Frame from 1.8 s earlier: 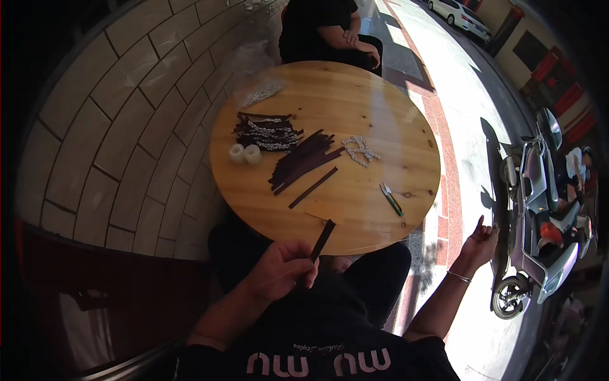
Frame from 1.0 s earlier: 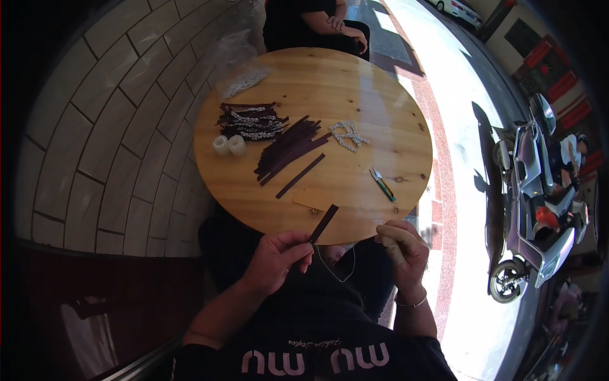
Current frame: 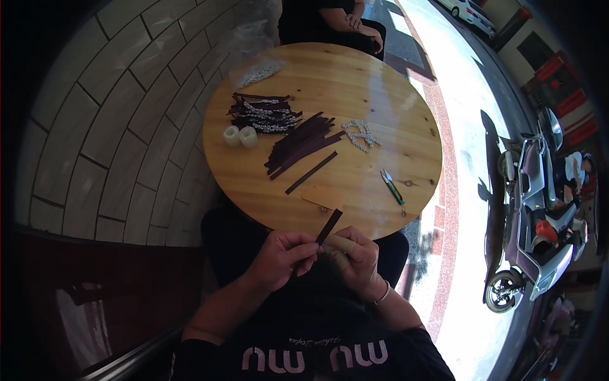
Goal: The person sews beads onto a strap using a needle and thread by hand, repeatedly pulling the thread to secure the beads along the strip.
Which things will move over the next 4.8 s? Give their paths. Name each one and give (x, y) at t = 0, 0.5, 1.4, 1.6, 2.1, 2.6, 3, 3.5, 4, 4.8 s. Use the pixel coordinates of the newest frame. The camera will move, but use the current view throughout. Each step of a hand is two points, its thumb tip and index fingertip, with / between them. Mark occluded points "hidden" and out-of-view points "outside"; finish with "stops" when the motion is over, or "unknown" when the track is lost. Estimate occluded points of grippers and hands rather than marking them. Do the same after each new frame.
dark brown strap: (319, 242) (319, 243) (261, 212) (212, 191) (239, 203) (272, 204) (287, 208) (293, 211) (303, 216) (296, 220)
silver bead strand: (354, 142) (354, 142) (354, 142) (354, 142) (358, 145) (356, 190) (350, 191) (333, 236) (308, 244) (290, 251)
needle and thread: (323, 248) (322, 249) hidden hidden hidden hidden hidden hidden hidden (318, 226)
green thread snips: (393, 188) (393, 188) (393, 188) (402, 184) stops
left hand: (314, 245)/(318, 248) (313, 247)/(319, 253) (261, 220)/(267, 224) (211, 202)/(217, 199) (238, 210)/(242, 208) (270, 208)/(275, 207) (283, 213)/(289, 214) (291, 218)/(294, 216) (297, 227)/(301, 221) (290, 228)/(300, 224)
right hand: (330, 250)/(326, 238) (327, 249)/(326, 239) (370, 209)/(371, 199) (392, 196)/(394, 190) (368, 166)/(365, 154) (361, 197)/(359, 187) (358, 199)/(358, 191) (338, 237)/(332, 233) (313, 239)/(307, 243) (325, 235)/(324, 223)

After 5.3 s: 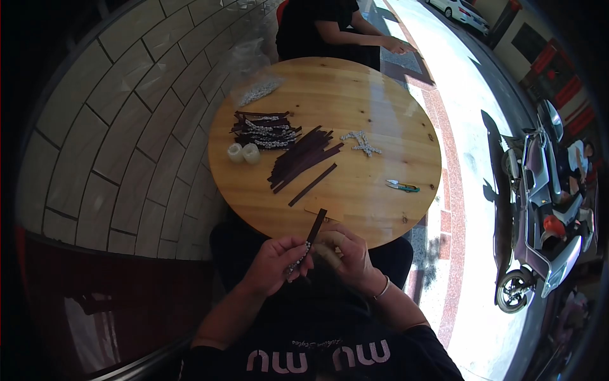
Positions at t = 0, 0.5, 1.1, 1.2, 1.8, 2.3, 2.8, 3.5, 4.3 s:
dark brown strap: (311, 238) (313, 241) (320, 250) (315, 244) (276, 230) (296, 233) (313, 246) (308, 239) (306, 241)
silver bead strand: (298, 260) (298, 263) (307, 251) (308, 249) (269, 234) (288, 238) (304, 254) (303, 247) (290, 255)
needle and thread: (315, 244) (315, 248) (316, 256) (319, 295) (566, 269) (410, 254) (313, 238) (312, 246) (311, 245)
left hand: (301, 245)/(310, 247) (307, 251)/(311, 253) (312, 257)/(315, 256) (310, 252)/(313, 250) (270, 235)/(272, 232) (289, 242)/(291, 237) (302, 257)/(308, 252) (300, 251)/(302, 242) (300, 251)/(300, 243)
right hand: (321, 247)/(320, 239) (324, 250)/(322, 239) (316, 269)/(316, 260) (323, 294)/(324, 291) (569, 285)/(572, 282) (431, 250)/(425, 238) (327, 240)/(318, 234) (319, 256)/(316, 243) (318, 256)/(315, 245)

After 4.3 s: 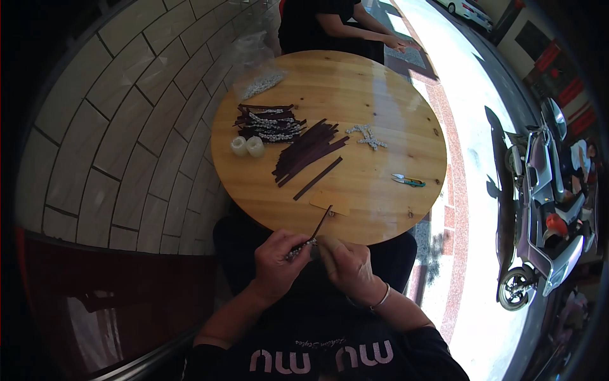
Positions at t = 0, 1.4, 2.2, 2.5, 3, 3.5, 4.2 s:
dark brown strap: (313, 236) (324, 240) (329, 255) (330, 252) (327, 255) (325, 263) (323, 268)
silver bead strand: (298, 251) (316, 248) (320, 262) (320, 258) (308, 272) (297, 285) (293, 286)
needle and thread: (319, 240) (323, 248) (375, 198) (377, 199) (371, 201) (461, 179) (516, 215)
left hand: (307, 246)/(307, 238) (311, 251)/(314, 242) (317, 266)/(323, 257) (318, 261)/(324, 254) (317, 260)/(321, 255) (313, 269)/(318, 266) (312, 273)/(317, 267)
right hand: (326, 251)/(322, 240) (332, 239)/(323, 240) (386, 196)/(376, 194) (389, 199)/(380, 195) (385, 201)/(375, 197) (469, 177)/(464, 173) (525, 216)/(524, 217)

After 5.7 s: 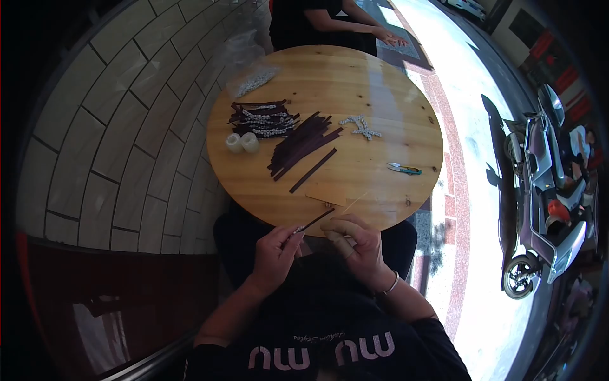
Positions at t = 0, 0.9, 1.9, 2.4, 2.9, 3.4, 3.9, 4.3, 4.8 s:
dark brown strap: (306, 227) (308, 231) (310, 234) (324, 245) (346, 246) (367, 237) (390, 243) (343, 210) (327, 198)
silver bead strand: (296, 231) (303, 234) (291, 263) hidden hidden hidden hidden (333, 217) (316, 204)
needle and thread: (323, 226) (313, 232) hidden hidden hidden hidden hidden (471, 295) (548, 295)
left hand: (300, 236)/(301, 228) (299, 234)/(310, 241) (306, 243)/(312, 251) (318, 255)/(323, 260) (336, 254)/(340, 260) (356, 245)/(358, 253) (368, 261)/(369, 259) (334, 225)/(333, 219) (315, 207)/(313, 202)
right hand: (332, 233)/(328, 224) (321, 242)/(317, 231) (328, 246)/(325, 234) (338, 260)/(333, 248) (357, 264)/(359, 255) (383, 258)/(390, 241) (373, 270)/(376, 257) (494, 284)/(487, 283) (548, 309)/(551, 300)

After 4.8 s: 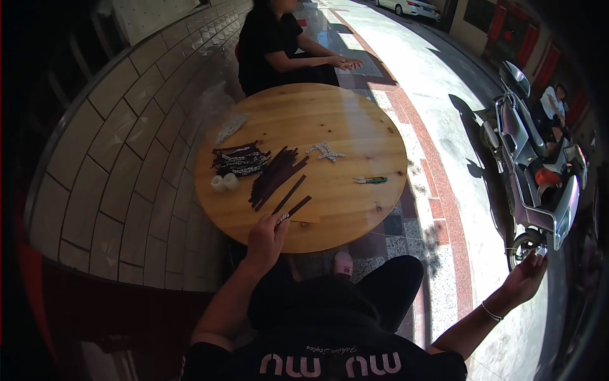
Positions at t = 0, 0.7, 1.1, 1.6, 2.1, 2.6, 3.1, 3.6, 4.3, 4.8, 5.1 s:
dark brown strap: (292, 211) (343, 234) (344, 233) (317, 218) (325, 220) (326, 223) (329, 226) (330, 226) (328, 230) stops
silver bead strand: (284, 218) (334, 242) (330, 248) (309, 236) (317, 238) (319, 240) (321, 244) (321, 245) (320, 249) stops
needle and thread: (540, 250) hidden hidden (448, 221) (347, 248) (327, 241) (325, 245) (326, 246) (325, 250) stops
left hand: (283, 220)/(282, 217) (329, 245)/(334, 237) (326, 253)/(334, 254) (305, 242)/(313, 242) (315, 244)/(319, 240) (313, 246)/(312, 241) (314, 247)/(316, 243) (315, 248)/(317, 244) (317, 252)/(316, 248) stops
right hand: (544, 263)/(545, 253) (356, 229)/(351, 227) (359, 224)/(353, 223) (456, 226)/(452, 218) (360, 256)/(357, 250) (335, 251)/(333, 242) (332, 252)/(331, 243) (333, 252)/(332, 245) stops

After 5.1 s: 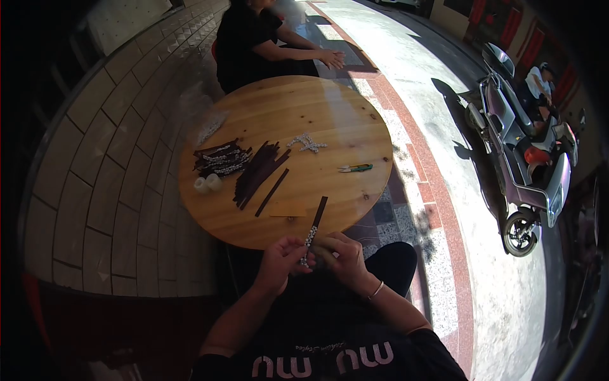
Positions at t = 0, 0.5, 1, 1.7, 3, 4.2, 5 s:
dark brown strap: (315, 225) (316, 226) (314, 224) (315, 225) (296, 226) (315, 225) (310, 224)
silver bead strand: (307, 245) (308, 246) (308, 243) (313, 231) (295, 234) (307, 246) (304, 242)
needle and thread: (312, 246) (313, 247) (313, 245) (306, 241) (578, 196) (311, 230) (315, 237)
left hand: (304, 248)/(304, 244) (303, 247)/(304, 244) (305, 247)/(305, 243) (306, 249)/(304, 242) (291, 237)/(291, 233) (303, 247)/(309, 244) (301, 245)/(306, 243)
right hand: (319, 250)/(318, 242) (320, 251)/(318, 243) (319, 248)/(318, 241) (311, 248)/(311, 239) (595, 220)/(596, 206) (319, 232)/(315, 228) (321, 241)/(319, 234)

